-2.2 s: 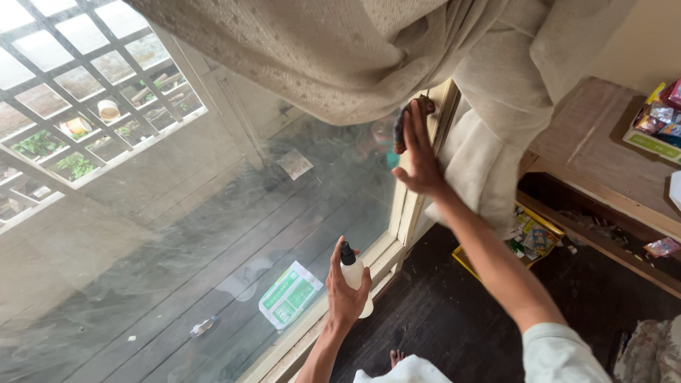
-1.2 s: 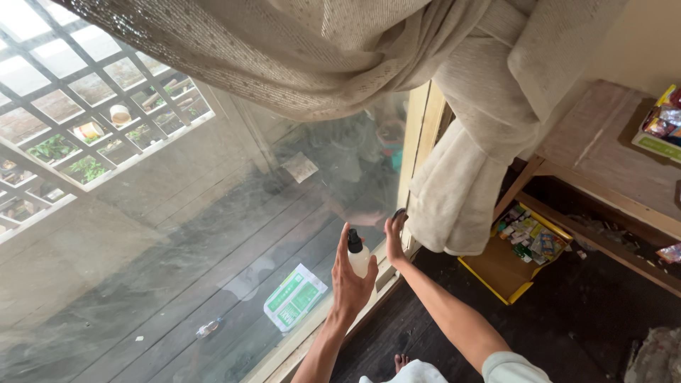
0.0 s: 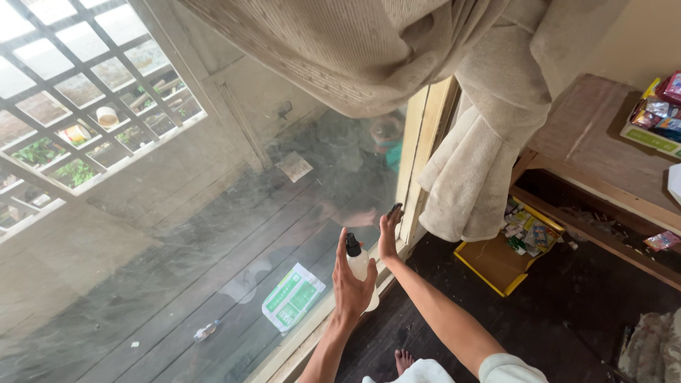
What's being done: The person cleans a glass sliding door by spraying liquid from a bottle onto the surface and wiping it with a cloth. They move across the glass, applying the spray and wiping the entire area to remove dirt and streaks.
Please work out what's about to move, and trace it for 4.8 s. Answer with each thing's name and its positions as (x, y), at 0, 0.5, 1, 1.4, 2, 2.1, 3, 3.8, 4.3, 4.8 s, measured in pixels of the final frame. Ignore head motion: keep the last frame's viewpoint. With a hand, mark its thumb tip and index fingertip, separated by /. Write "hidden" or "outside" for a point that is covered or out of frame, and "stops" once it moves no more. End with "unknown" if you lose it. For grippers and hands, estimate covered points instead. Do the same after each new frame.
white spray bottle with black nozzle: (360, 269) (350, 281) (352, 277) (359, 272) (355, 273) (354, 274) (312, 286) (268, 337) (264, 347) (308, 319)
dark folded cleaning cloth: (395, 214) (388, 195) (403, 114) (394, 171) (402, 172) (413, 147) (394, 149) (331, 204) (295, 233) (400, 137)
left hand: (372, 261)/(339, 228) (362, 270)/(327, 240) (363, 267)/(330, 237) (370, 264)/(338, 233) (366, 263)/(330, 236) (365, 261)/(332, 236) (323, 270)/(279, 254) (283, 316)/(228, 306) (281, 329)/(227, 318) (324, 301)/(279, 280)
right hand: (386, 216)/(399, 206) (367, 215)/(388, 188) (375, 169)/(404, 109) (363, 214)/(389, 172) (378, 201)/(406, 165) (386, 181)/(415, 139) (383, 176)/(396, 136) (314, 231)/(326, 197) (278, 261)/(285, 227) (388, 148)/(405, 117)

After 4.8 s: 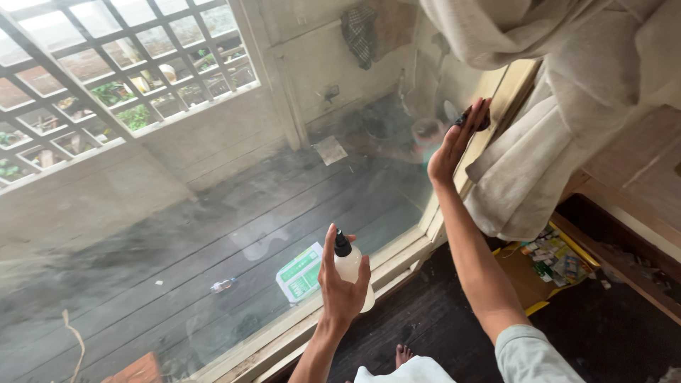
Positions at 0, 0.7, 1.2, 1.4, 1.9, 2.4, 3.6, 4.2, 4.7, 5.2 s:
white spray bottle with black nozzle: (349, 268) (331, 268) (302, 289) (309, 289) (335, 274) (324, 269) (276, 303) (317, 283) (329, 277) (300, 290)
dark folded cleaning cloth: (472, 118) (379, 182) (322, 213) (336, 199) (431, 156) (452, 147) (303, 216) (399, 163) (449, 136) (367, 179)
left hand: (365, 257)/(330, 226) (347, 260)/(309, 229) (317, 275)/(275, 250) (325, 276)/(282, 251) (350, 263)/(311, 235) (339, 257)/(298, 233) (291, 285)/(240, 270) (332, 269)/(289, 249) (345, 264)/(303, 243) (315, 273)/(267, 257)
right hand: (459, 126)/(482, 99) (362, 205)/(368, 175) (308, 236)/(303, 215) (324, 218)/(320, 199) (417, 169)/(436, 138) (436, 156)/(460, 132) (291, 240)/(291, 214) (385, 177)/(397, 150) (440, 146)/(461, 117) (349, 205)/(359, 173)

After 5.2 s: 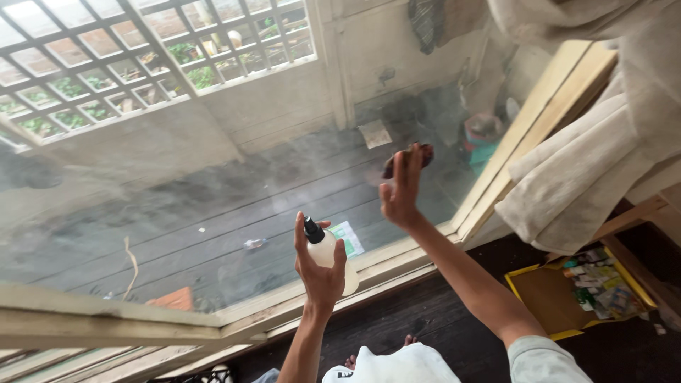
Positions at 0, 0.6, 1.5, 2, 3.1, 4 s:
white spray bottle with black nozzle: (325, 252) (258, 284) (334, 261) (345, 260) (226, 322) (255, 298)
dark folded cleaning cloth: (409, 161) (289, 200) (432, 160) (507, 141) (229, 219) (267, 202)
left hand: (340, 241)/(299, 216) (275, 268)/(223, 253) (350, 249)/(310, 222) (361, 250)/(323, 223) (237, 300)/(174, 303) (268, 281)/(213, 273)
right hand: (386, 183)/(402, 153) (273, 225)/(275, 198) (416, 174)/(432, 142) (505, 144)/(532, 120) (226, 249)/(211, 223) (274, 211)/(254, 200)

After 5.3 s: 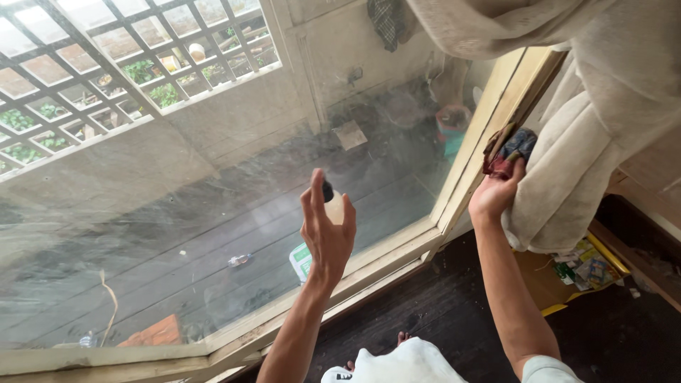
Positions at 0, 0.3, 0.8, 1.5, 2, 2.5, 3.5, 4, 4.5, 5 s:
white spray bottle with black nozzle: (334, 212) (341, 216) (314, 247) (255, 265) (277, 258) (249, 259) (261, 263) (258, 270) (242, 278) (254, 270)
dark folded cleaning cloth: (510, 150) (501, 144) (466, 115) (300, 169) (388, 122) (468, 122) (396, 151) (424, 138) (303, 185) (325, 171)
left hand: (345, 199)/(318, 174) (354, 203)/(333, 176) (332, 232)/(290, 210) (269, 248)/(206, 236) (294, 241)/(236, 225) (260, 240)/(204, 238) (278, 245)/(231, 239) (271, 250)/(222, 242) (256, 258)/(203, 254) (266, 250)/(214, 243)
right hand: (522, 162)/(517, 143) (508, 156)/(510, 137) (450, 128)/(473, 94) (281, 198)/(281, 167) (371, 139)/(388, 105) (464, 124)/(487, 105) (384, 165)/(399, 136) (411, 149)/(436, 122) (288, 211)/(290, 179) (318, 187)/(316, 162)

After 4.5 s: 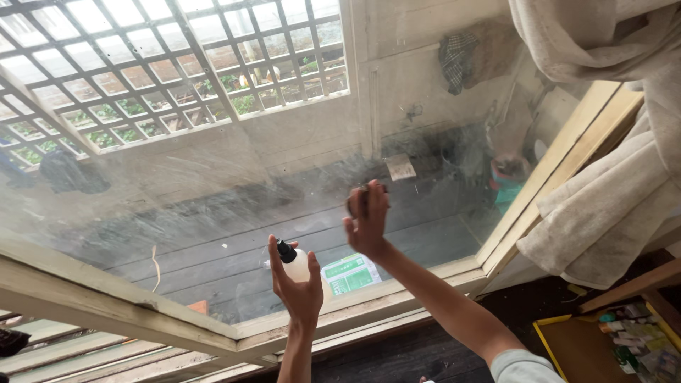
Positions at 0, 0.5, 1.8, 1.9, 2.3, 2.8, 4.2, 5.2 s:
white spray bottle with black nozzle: (297, 269) (309, 264) (280, 280) (275, 284) (285, 277) (316, 273) (260, 339) (243, 347)
dark folded cleaning cloth: (366, 198) (387, 190) (326, 208) (315, 212) (390, 184) (525, 164) (263, 216) (209, 241)
left hand: (311, 255)/(271, 238) (322, 249)/(281, 231) (293, 263)/(247, 250) (288, 266)/(242, 253) (300, 262)/(257, 244) (331, 260)/(292, 240) (268, 317)/(217, 318) (252, 323)/(200, 326)
right hand: (347, 219)/(356, 190) (377, 203)/(381, 180) (319, 223)/(312, 205) (311, 226)/(302, 208) (377, 198)/(388, 172) (526, 165)/(556, 142) (249, 251)/(247, 214) (213, 258)/(190, 241)

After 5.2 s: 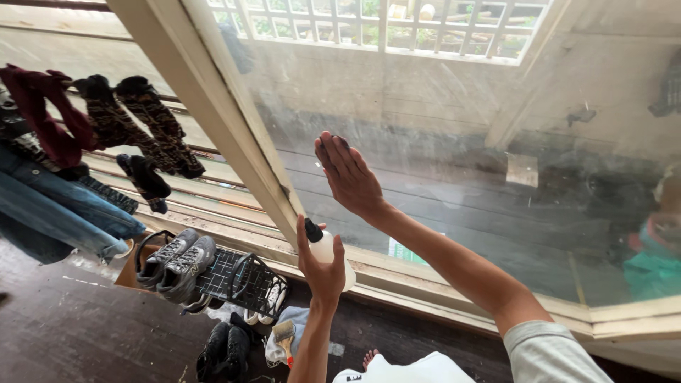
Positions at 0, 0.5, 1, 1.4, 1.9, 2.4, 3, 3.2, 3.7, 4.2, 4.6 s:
white spray bottle with black nozzle: (323, 252) (340, 237) (394, 229) (416, 217) (403, 212) (492, 226) (495, 233) (460, 232) (401, 211) (343, 209) (348, 215)
dark folded cleaning cloth: (333, 150) (374, 156) (532, 175) (649, 206) (680, 204) outside outside outside (553, 167) (399, 149) (385, 156)
left hand: (338, 238)/(299, 217) (354, 226)/(319, 200) (410, 222)/(380, 191) (431, 207)/(404, 176) (416, 195)/(394, 169) (508, 220)/(499, 177) (517, 233)/(498, 189) (481, 226)/(456, 190) (420, 198)/(381, 167) (358, 194)/(314, 169) (364, 202)/(325, 174)
right hand: (329, 166)/(320, 142) (385, 165)/(362, 145) (506, 182)/(534, 155) (628, 208)/outside (645, 214)/outside (680, 232)/outside (678, 235)/outside (650, 222)/outside (502, 187)/(546, 151) (379, 175)/(386, 142) (394, 167)/(368, 148)

